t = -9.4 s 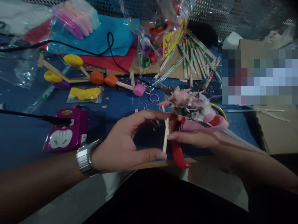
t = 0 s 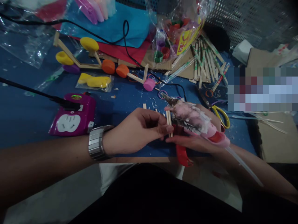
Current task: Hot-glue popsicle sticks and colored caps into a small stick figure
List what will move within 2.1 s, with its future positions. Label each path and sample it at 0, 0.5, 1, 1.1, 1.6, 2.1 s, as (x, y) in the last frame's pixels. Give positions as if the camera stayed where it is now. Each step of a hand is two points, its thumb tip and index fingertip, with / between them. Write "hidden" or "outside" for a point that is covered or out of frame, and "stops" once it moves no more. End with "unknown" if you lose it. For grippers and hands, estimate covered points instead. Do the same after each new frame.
pink hot glue gun: (196, 121) (206, 108) (217, 93) (217, 92) (216, 94) (213, 95)
bundle of short wooden sticks: (169, 123) (180, 112) (190, 102) (191, 101) (190, 102) (188, 103)
left hand: (181, 130)/(162, 139) (174, 129)/(176, 129) (178, 132)/(180, 135) (176, 129)/(182, 132) (171, 126)/(166, 128) (174, 127)/(169, 127)

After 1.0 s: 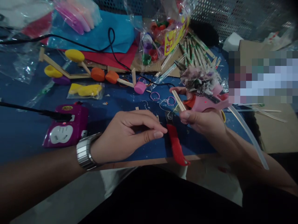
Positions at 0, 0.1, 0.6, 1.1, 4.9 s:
pink hot glue gun: (204, 90) (203, 89) (202, 91) (200, 92) (205, 101)
bundle of short wooden sticks: (179, 101) (180, 100) (178, 101) (177, 103) (195, 126)
left hand: (168, 133)/(170, 136) (166, 130)/(171, 133) (161, 127)/(156, 130) (163, 129)/(159, 129) (169, 143)/(148, 139)
right hand: (178, 112)/(180, 106) (180, 110)/(177, 101) (179, 113)/(178, 103) (178, 114)/(182, 104) (227, 139)/(192, 123)

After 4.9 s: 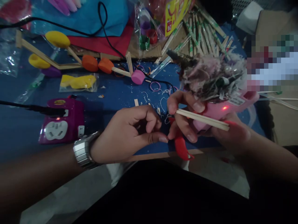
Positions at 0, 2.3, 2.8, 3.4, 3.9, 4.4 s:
pink hot glue gun: (217, 87) (206, 109) (189, 101) (184, 112) (177, 117) hidden
bundle of short wooden sticks: (203, 119) (189, 134) (165, 113) hidden hidden (161, 116)
left hand: (170, 138)/(147, 134) (170, 139)/(154, 138) (169, 144)/(170, 125) (170, 141)/(171, 120) (173, 135)/(176, 121) (169, 132)/(168, 116)
right hand: (247, 136)/(198, 115) (214, 151)/(174, 135) (169, 133)/(158, 125) (170, 137)/(166, 122) (169, 138)/(163, 130) unknown

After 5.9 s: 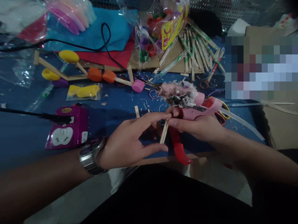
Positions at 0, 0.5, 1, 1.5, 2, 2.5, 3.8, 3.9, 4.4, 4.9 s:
pink hot glue gun: (185, 98) (193, 90) (194, 90) (191, 92) (185, 95) hidden hidden (191, 94) (195, 106) (193, 113)
bundle of short wooden sticks: (164, 131) (167, 145) (152, 119) (157, 121) (161, 123) (149, 109) (162, 122) (157, 112) (145, 103) (146, 105)
single thin wooden stick: hidden hidden hidden (163, 125) (165, 123) hidden hidden (163, 111) (163, 111) hidden
left hand: (171, 152)/(172, 116) (172, 161)/(174, 132) (152, 127)/(154, 109) (163, 135)/(159, 107) (169, 141)/(167, 109) (161, 135)/(152, 94) (166, 138)/(165, 107) (163, 132)/(160, 97) (158, 128)/(150, 84) (159, 131)/(150, 88)
right hand: (164, 126)/(171, 120) (172, 106)/(175, 109) (173, 106)/(176, 105) (169, 111)/(171, 105) (161, 121)/(168, 111) unknown

